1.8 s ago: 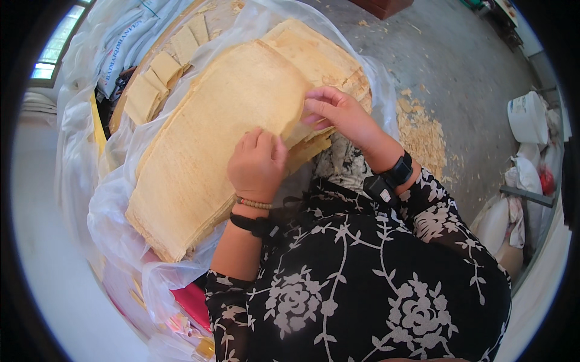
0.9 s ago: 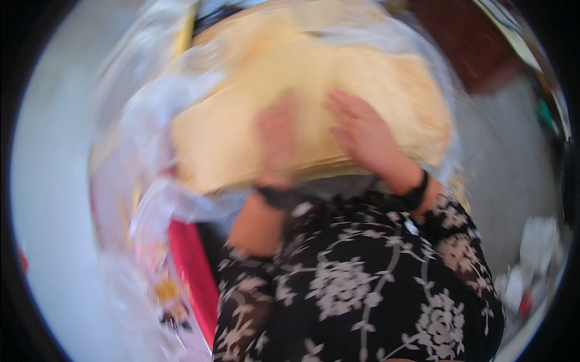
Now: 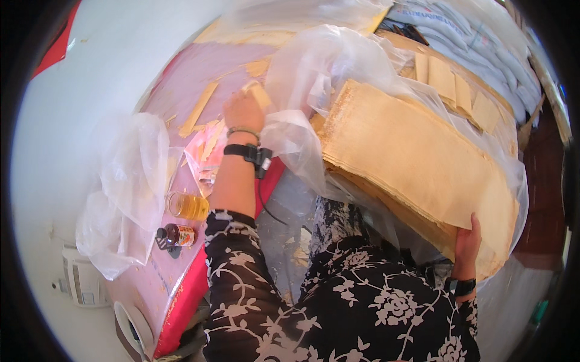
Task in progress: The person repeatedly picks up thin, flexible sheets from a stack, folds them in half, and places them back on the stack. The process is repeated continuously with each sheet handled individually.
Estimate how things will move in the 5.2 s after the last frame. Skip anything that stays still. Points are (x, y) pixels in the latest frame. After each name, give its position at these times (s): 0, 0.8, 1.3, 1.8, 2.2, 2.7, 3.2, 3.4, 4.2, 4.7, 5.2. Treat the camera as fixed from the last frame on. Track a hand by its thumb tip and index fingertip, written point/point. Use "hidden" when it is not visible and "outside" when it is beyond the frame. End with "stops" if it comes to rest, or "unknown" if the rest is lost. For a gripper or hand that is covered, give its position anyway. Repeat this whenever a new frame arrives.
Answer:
large thin yellow sheet: (412, 154) (414, 161) (412, 161) (421, 164) stops
small rectangular yellow sheet: (254, 95) (241, 98) (241, 98) (282, 69) (432, 196) (459, 200) (468, 208) (468, 194) (462, 208) (403, 147) (438, 174)
left hand: (259, 108)/(252, 91) (253, 119)/(244, 114) (242, 109)/(239, 114) (279, 133)/(279, 120) (389, 217)/(393, 191) (441, 194)/(445, 186) (447, 210)/(450, 209) (447, 208)/(450, 204) (446, 205)/(450, 204) (395, 120)/(397, 111) (437, 143)/(438, 138)
right hand: (475, 216)/(471, 203) (468, 221)/(469, 212) (472, 220)/(467, 211) (431, 212)/(421, 196) (438, 186)/(436, 172) (455, 186)/(477, 165) (485, 194)/(487, 181) (473, 204)/(494, 185) (486, 201)/(478, 191) (462, 183)/(469, 175) (473, 194)/(478, 189)

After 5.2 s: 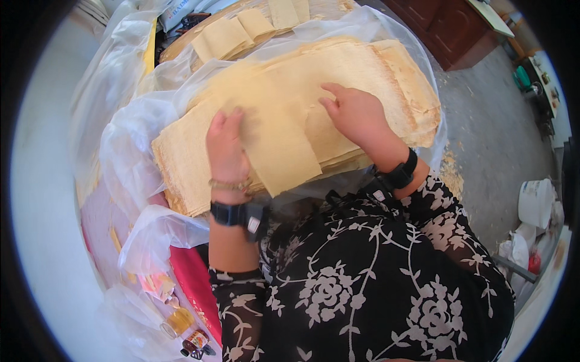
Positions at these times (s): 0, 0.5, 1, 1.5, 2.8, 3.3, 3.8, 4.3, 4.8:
large thin yellow sheet: (290, 113) (290, 113) (298, 117) (297, 113) (289, 115) (288, 114) (290, 105) (254, 130) (253, 145)
small rectangular yellow sheet: (267, 131) (273, 118) (272, 108) (272, 108) (272, 108) (272, 108) (272, 108) hidden hidden
left hand: (235, 113)/(237, 104) (262, 108)/(241, 94) (288, 123)/(279, 99) (288, 123)/(280, 99) (292, 122)/(283, 99) (288, 123)/(280, 100) (290, 122)/(280, 98) (280, 128)/(272, 118) (203, 140)/(203, 134)
right hand: (323, 101)/(327, 86) (402, 139)/(394, 141) (406, 139)/(394, 139) (414, 132)/(407, 136) (370, 118)/(391, 93) (403, 96)/(406, 86) (348, 126)/(347, 123) (287, 165)/(274, 137) (286, 151)/(277, 132)

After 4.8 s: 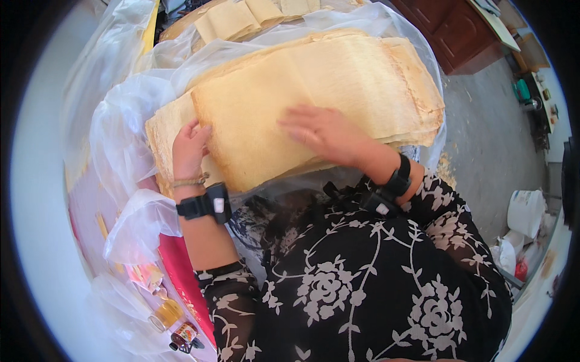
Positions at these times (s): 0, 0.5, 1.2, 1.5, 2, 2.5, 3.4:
large thin yellow sheet: (249, 131) (245, 126) (245, 121) (242, 118) (238, 113) (122, 149) (269, 109)
left hand: (201, 122)/(200, 116) (234, 122)/(220, 103) (277, 134)/(268, 109) (273, 132)/(264, 107) (260, 136)/(251, 121) (93, 177)/(100, 161) (322, 133)/(321, 118)
right hand: (291, 138)/(281, 118) (284, 125)/(280, 100) (311, 137)/(319, 149) (295, 118)/(295, 122) (291, 123)/(287, 108) (296, 130)/(286, 108) (336, 78)/(342, 51)

